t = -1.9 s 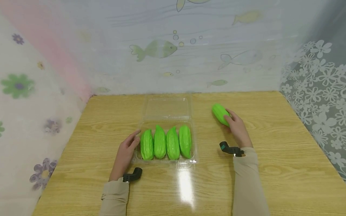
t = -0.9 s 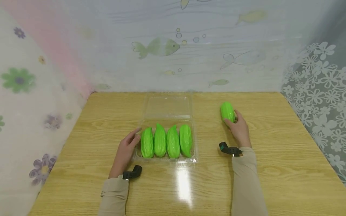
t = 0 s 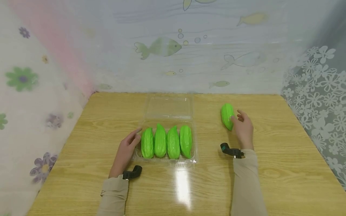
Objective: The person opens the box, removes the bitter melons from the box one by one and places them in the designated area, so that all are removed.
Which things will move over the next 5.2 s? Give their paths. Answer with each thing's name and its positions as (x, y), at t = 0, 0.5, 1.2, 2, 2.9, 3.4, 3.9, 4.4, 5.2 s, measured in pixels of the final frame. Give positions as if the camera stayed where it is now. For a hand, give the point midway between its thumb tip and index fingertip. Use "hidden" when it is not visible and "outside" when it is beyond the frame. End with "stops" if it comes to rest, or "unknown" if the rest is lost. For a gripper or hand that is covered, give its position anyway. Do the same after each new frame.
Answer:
left hand: (139, 132) (139, 133) (139, 134) (140, 142) (141, 144) (141, 144) (140, 143) (140, 142) (141, 139)
right hand: (234, 112) (227, 112) (212, 114) (195, 125) (188, 133) (186, 136) (187, 137) (187, 139) (185, 131)

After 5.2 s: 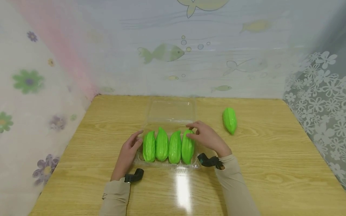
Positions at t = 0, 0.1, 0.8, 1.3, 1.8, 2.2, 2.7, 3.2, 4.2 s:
green bitter melon: (188, 146) (188, 146) (187, 145) (186, 145) (186, 145) (186, 144) (188, 139) (189, 134) (202, 122)
right hand: (185, 130) (185, 130) (185, 131) (185, 132) (183, 134) (183, 134) (185, 128) (188, 123) (204, 112)

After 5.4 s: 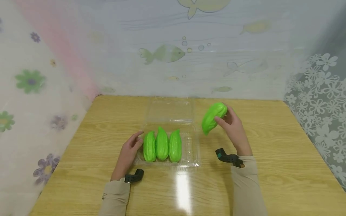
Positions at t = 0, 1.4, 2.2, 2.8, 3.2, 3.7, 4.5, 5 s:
green bitter melon: (214, 118) (242, 116) (246, 115) (247, 115) (246, 117) (243, 120) stops
right hand: (216, 110) (244, 109) (248, 110) (251, 113) (251, 117) (248, 119) (251, 120) (255, 117)

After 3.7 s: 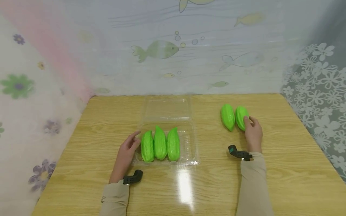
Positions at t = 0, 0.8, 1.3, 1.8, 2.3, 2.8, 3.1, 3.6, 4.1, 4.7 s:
right hand: (247, 116) (250, 116) (254, 114) (243, 109) (227, 111) (212, 114) (200, 117) (186, 122) (175, 129) (171, 132)

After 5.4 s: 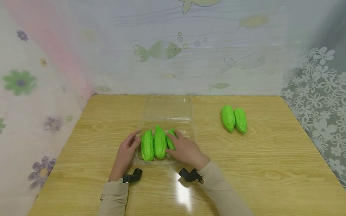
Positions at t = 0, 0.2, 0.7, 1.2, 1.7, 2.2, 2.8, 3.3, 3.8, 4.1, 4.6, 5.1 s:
green bitter melon: (172, 143) (172, 143) (173, 142) (173, 140) (173, 138) (176, 132) (183, 127) (188, 124) (194, 121) (199, 119) (204, 116) (211, 117)
right hand: (165, 141) (164, 141) (165, 141) (168, 137) (168, 134) (172, 128) (180, 121) (185, 118) (192, 116) (197, 116) (204, 115) (209, 114)

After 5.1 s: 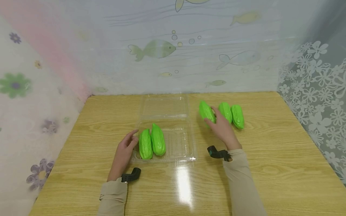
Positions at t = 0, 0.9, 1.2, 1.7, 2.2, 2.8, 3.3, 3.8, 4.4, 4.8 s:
green bitter melon: (208, 115) (206, 118) (204, 119) (206, 117) (209, 116) (214, 116) stops
right hand: (206, 112) (205, 113) (205, 116) (206, 115) (208, 115) (212, 115) (214, 115) (216, 112) (210, 111) (198, 113)

